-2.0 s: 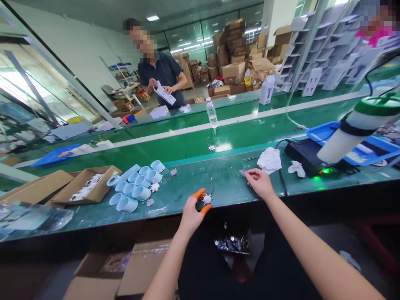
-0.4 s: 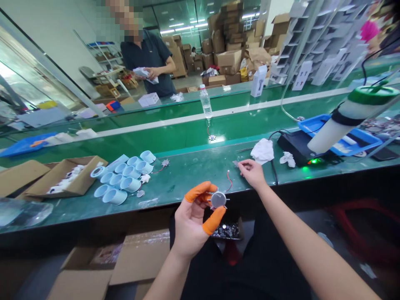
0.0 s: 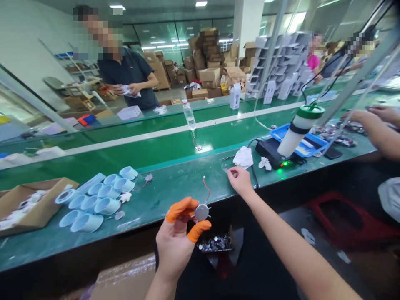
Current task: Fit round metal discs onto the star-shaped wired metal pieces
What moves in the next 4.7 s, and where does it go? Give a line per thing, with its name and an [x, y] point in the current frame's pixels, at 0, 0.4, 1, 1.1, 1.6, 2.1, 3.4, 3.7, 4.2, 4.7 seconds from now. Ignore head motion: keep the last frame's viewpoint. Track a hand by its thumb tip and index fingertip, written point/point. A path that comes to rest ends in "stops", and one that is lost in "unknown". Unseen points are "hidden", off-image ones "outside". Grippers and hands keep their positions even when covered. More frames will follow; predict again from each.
star-shaped wired metal piece with disc: [201, 212] [198, 219] [190, 202] [191, 201] [202, 210] [205, 211] [204, 222] [207, 223] [205, 222] [202, 221]
white wiping cloth: [243, 157] [243, 158] [211, 187] [206, 191] [215, 195] [215, 198] [220, 206] [222, 207] [218, 208] [218, 207]
left hand: [205, 224]/[188, 202] [204, 225]/[189, 202] [202, 205]/[190, 186] [203, 205]/[189, 184] [206, 211]/[188, 190] [207, 213]/[190, 194] [208, 225]/[180, 202] [213, 229]/[187, 205] [211, 227]/[189, 206] [208, 226]/[183, 205]
right hand: [227, 173]/[226, 175] [246, 164]/[251, 161] [218, 184]/[219, 183] [211, 196]/[210, 195] [203, 209]/[205, 198] [205, 206]/[207, 198] [214, 213]/[212, 204] [209, 220]/[212, 206] [207, 219]/[209, 207] [208, 211]/[209, 206]

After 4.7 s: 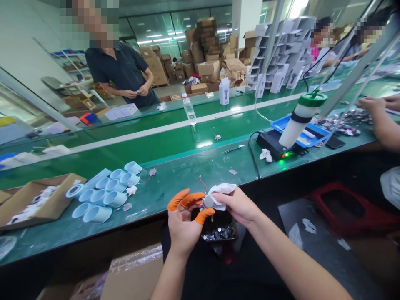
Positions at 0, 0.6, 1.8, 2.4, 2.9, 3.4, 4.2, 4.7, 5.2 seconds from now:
star-shaped wired metal piece with disc: [208, 201] [177, 214] [189, 133] [196, 134] stops
star-shaped wired metal piece with disc: [152, 172] [152, 172] [152, 172] [151, 171] [156, 179] [149, 214] [156, 220] [168, 223] [178, 225]
white wiping cloth: [222, 194] [264, 142] [260, 152] [260, 152] [260, 152] [260, 152] [260, 152] [254, 150] [256, 152]
left hand: [213, 211]/[188, 192] [191, 220]/[159, 199] [190, 139]/[188, 137] [154, 173]/[153, 168] [148, 178]/[155, 167] [146, 221]/[152, 195] [143, 229]/[147, 204] unknown
right hand: [213, 198]/[213, 193] [263, 151]/[262, 149] [236, 167]/[234, 168] [235, 168]/[234, 170] [235, 169]/[235, 171] [235, 170]/[235, 171] [239, 166]/[236, 168] [262, 144]/[260, 143] [261, 149]/[261, 146]

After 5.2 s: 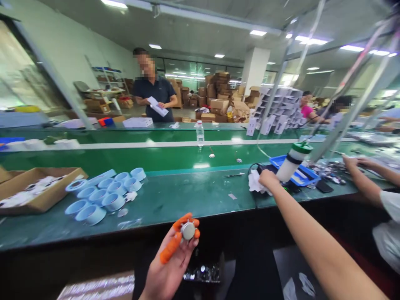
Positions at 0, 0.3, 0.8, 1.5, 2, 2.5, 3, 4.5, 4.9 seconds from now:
star-shaped wired metal piece with disc: [188, 230] [193, 221] [202, 226] [207, 233] [209, 231] [210, 229] [206, 225] [180, 197] [177, 201]
white wiping cloth: [256, 181] [240, 178] [214, 239] [217, 237] [217, 241] [220, 235] [229, 218] [248, 180] [248, 180]
left hand: [177, 236]/[184, 219] [188, 225]/[190, 210] [207, 231]/[204, 216] [212, 236]/[211, 220] [211, 238]/[209, 222] [213, 233]/[212, 219] [202, 227]/[204, 216] [182, 203]/[177, 195] [173, 207]/[171, 200]
right hand: [260, 179]/[261, 177] [246, 181]/[245, 179] [211, 228]/[210, 226] [210, 232]/[215, 220] [208, 236]/[215, 222] [212, 229]/[216, 224] [228, 205]/[229, 207] [254, 197]/[253, 196] [253, 215]/[248, 204]

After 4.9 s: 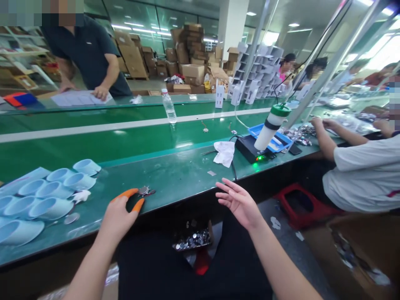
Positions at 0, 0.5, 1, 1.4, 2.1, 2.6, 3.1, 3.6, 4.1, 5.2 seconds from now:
star-shaped wired metal piece with disc: [144, 192] [143, 193] [143, 193] [143, 193] [150, 198] [158, 202] [159, 201] [159, 201] hidden [167, 204]
small flat metal blade: [212, 173] [212, 173] [212, 173] [212, 173] [209, 188] [212, 185] [208, 189] [203, 199] [173, 211] [169, 215]
left hand: [139, 199]/[137, 192] [137, 213]/[136, 200] [140, 215]/[140, 201] [149, 217]/[151, 202] [148, 202]/[155, 193] [155, 205]/[160, 198] [155, 205]/[161, 198] [155, 205]/[160, 198] [153, 205]/[162, 195] [162, 207]/[171, 198]
right hand: [229, 192]/[224, 181] [220, 192]/[222, 195] [219, 181]/[211, 176] [222, 184]/[222, 189] [212, 185]/[219, 189] [211, 182]/[218, 188] [214, 195]/[211, 184] [211, 190]/[212, 189] [185, 201]/[188, 203] [173, 211]/[176, 211]

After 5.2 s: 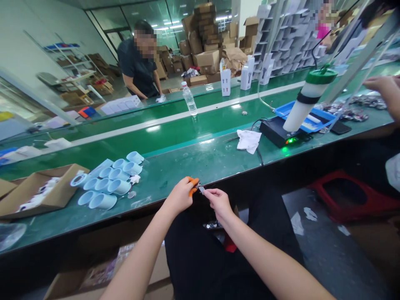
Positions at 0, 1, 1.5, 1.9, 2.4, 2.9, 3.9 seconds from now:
small flat metal blade: [202, 190] [204, 190] [203, 189] [203, 189] [207, 189] [237, 148] [237, 148]
left hand: [194, 187]/[201, 181] [196, 188]/[202, 184] [194, 190]/[202, 183] [192, 186]/[201, 181] [190, 177]/[193, 175] [206, 209]/[211, 206] [199, 179]/[200, 170]
right hand: [204, 191]/[206, 192] [204, 190]/[207, 191] [204, 189]/[207, 191] [203, 188]/[206, 190] [208, 188]/[211, 189] [238, 148]/[241, 149] [238, 148]/[241, 151]

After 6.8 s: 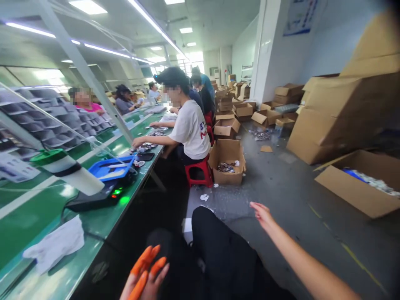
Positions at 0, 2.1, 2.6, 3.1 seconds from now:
left hand: [144, 264]/[150, 247] [227, 171]/[220, 167] [231, 170]/[223, 167] [229, 169]/[227, 169]
right hand: [248, 202]/[252, 204] [254, 182]/[255, 183] [247, 187]/[247, 187] [244, 183]/[243, 182]

